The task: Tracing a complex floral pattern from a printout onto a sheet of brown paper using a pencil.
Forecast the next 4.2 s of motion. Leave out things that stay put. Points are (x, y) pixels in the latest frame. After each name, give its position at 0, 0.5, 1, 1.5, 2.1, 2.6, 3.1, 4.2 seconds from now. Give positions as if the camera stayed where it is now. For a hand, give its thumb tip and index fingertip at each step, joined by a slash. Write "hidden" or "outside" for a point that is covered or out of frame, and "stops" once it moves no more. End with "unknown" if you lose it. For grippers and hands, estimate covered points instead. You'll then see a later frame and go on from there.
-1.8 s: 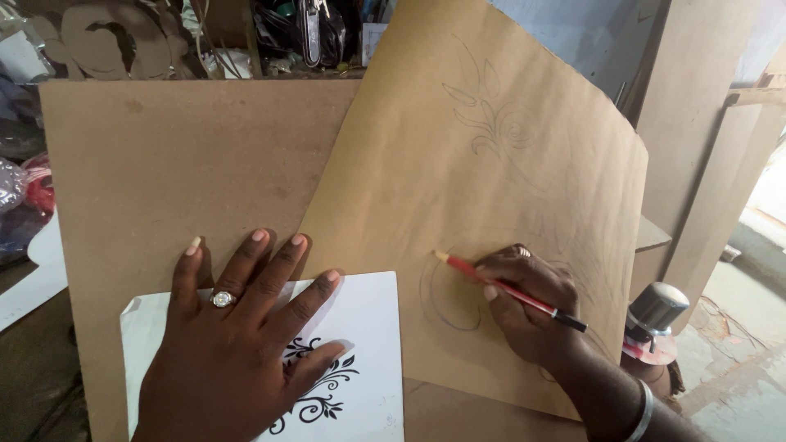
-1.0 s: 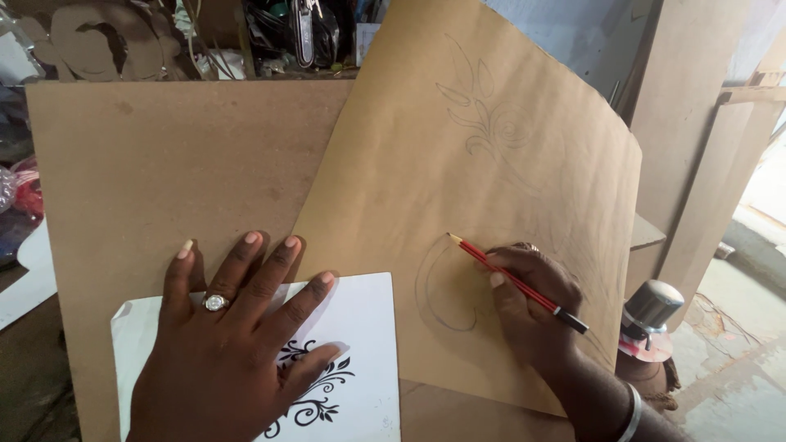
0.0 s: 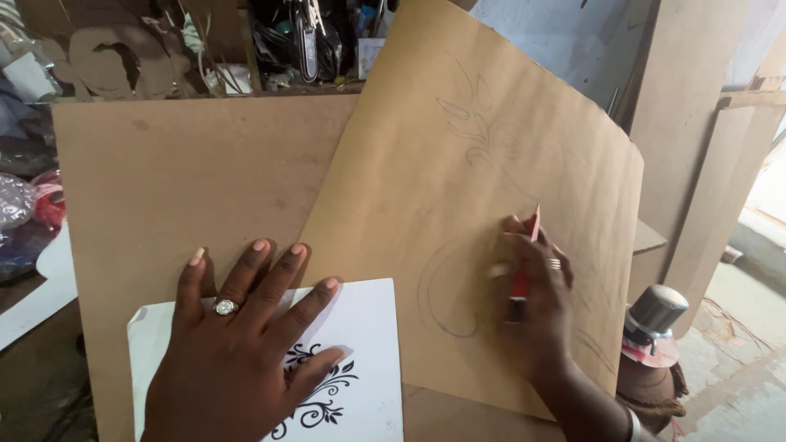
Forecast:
red pencil: (524, 264) (479, 337) (493, 407) (519, 377) (497, 391) (496, 389) (509, 376) (534, 360)
brown paper sheet with pencil sketch: (481, 216) (431, 277) (432, 268) stops
right hand: (503, 267)/(517, 233) (449, 366)/(459, 319) (481, 405)/(469, 369) (494, 377)/(497, 363) (480, 382)/(481, 368) (482, 378)/(483, 364) (490, 364)/(495, 351) (516, 350)/(518, 337)

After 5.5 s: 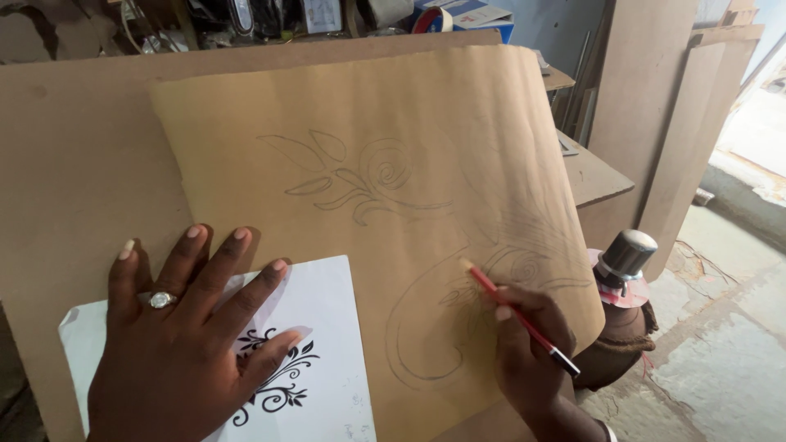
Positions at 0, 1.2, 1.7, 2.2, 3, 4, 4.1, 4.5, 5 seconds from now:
red pencil: (521, 318) (475, 360) (474, 353) (480, 347) (490, 337) (505, 328) (499, 332) (511, 325) (518, 320)
right hand: (506, 307)/(507, 294) (455, 363)/(453, 353) (454, 354)/(455, 343) (459, 345)/(459, 334) (467, 332)/(471, 317) (486, 320)/(486, 309) (485, 320)/(485, 308) (492, 319)/(494, 308) (500, 311)/(503, 300)

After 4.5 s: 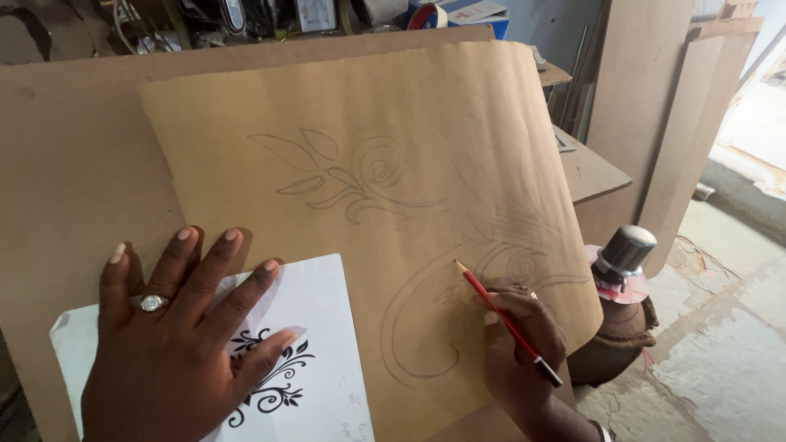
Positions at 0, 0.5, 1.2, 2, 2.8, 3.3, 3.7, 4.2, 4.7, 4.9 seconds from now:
red pencil: (507, 322) (514, 316) (519, 310) (525, 309) (517, 305) (523, 308) (532, 318) (499, 332) (488, 344) (496, 350)
left hand: (291, 341)/(260, 270) (289, 337)/(259, 270) (290, 337)/(260, 269) (291, 340)/(260, 269) (291, 341)/(260, 272) (292, 340)/(261, 271) (285, 339)/(258, 272) (280, 354)/(248, 286) (293, 394)/(260, 335) (292, 403)/(259, 345)
right hand: (488, 316)/(490, 305) (496, 308)/(499, 297) (507, 301)/(507, 289) (516, 299)/(515, 289) (503, 294)/(505, 283) (511, 295)/(511, 285) (515, 313)/(512, 293) (474, 352)/(476, 318) (466, 363)/(469, 329) (473, 369)/(476, 335)

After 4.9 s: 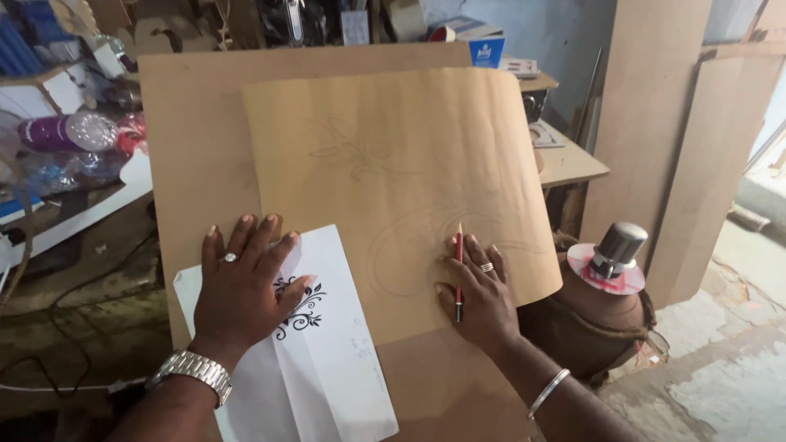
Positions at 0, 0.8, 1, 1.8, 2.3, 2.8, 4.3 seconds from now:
red pencil: (459, 273) (459, 276) (458, 276) (456, 278) (457, 279) (458, 283) (426, 327)
brown paper sheet with pencil sketch: (395, 199) (395, 199) (395, 199) (395, 199) (395, 199) (395, 199) (424, 239)
white floral printout: (286, 347) (286, 347) (286, 347) (286, 347) (286, 347) (286, 347) (291, 330)
left hand: (306, 278)/(289, 235) (308, 277)/(290, 236) (306, 275)/(291, 236) (302, 277)/(288, 238) (295, 269)/(288, 243) (295, 296)/(289, 246) (327, 335)/(294, 295)
right hand: (441, 287)/(444, 259) (441, 288)/(445, 263) (441, 287)/(445, 263) (441, 291)/(443, 271) (443, 290)/(446, 270) (443, 295)/(446, 275) (406, 340)/(419, 309)

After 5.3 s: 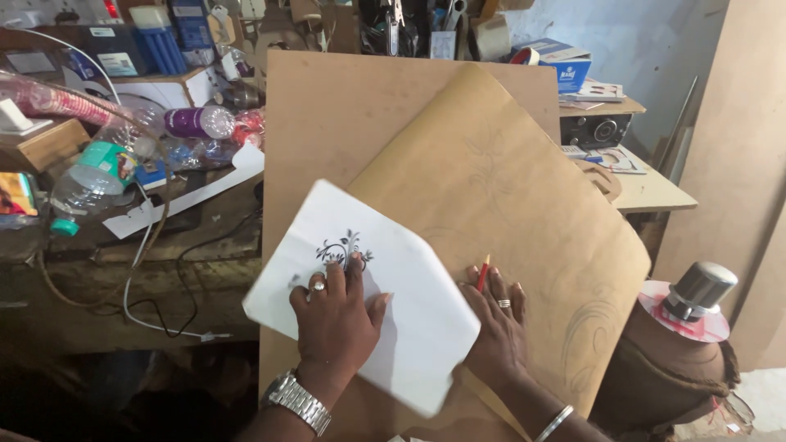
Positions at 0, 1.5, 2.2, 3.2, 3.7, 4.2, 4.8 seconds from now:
red pencil: (478, 295) (469, 315) (474, 321) (436, 266) (432, 263) (433, 264) (440, 269)
white floral printout: (362, 292) (386, 202) (396, 197) stops
left hand: (383, 297)/(354, 254) (394, 282)/(370, 246) (401, 284)/(373, 242) outside/(507, 403) (498, 426)/(495, 407) unknown
right hand: (462, 327)/(466, 285) (446, 329)/(460, 298) (450, 333)/(463, 303) (421, 285)/(423, 258) stops

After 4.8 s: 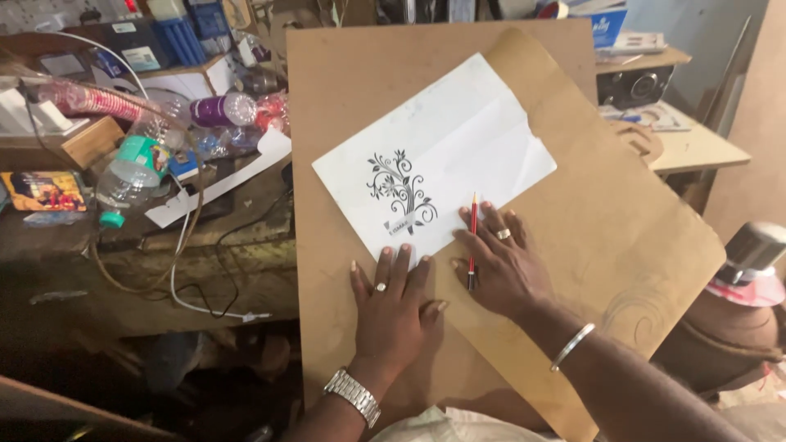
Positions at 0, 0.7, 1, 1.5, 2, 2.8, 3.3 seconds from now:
red pencil: (473, 242) (511, 250) (503, 218) (501, 222) (515, 248) (510, 270) (492, 308)
brown paper sheet with pencil sketch: (553, 231) (556, 252) (535, 229) (536, 227) (555, 227) stops
white floral printout: (435, 163) (465, 154) (445, 127) stops
large brown drawing board: (452, 211) (435, 222) (443, 219) (447, 223) (455, 225) stops
left hand: (442, 302)/(424, 259) (459, 283)/(442, 235) (447, 253)/(431, 212) (440, 249)/(425, 207) (439, 252)/(424, 209) (426, 246)/(422, 210) (425, 249)/(419, 211)
right hand: (456, 263)/(460, 230) (484, 267)/(498, 234) (475, 235)/(493, 203) (478, 236)/(488, 210) (501, 251)/(493, 232) (499, 269)/(486, 254) (478, 328)/(474, 291)

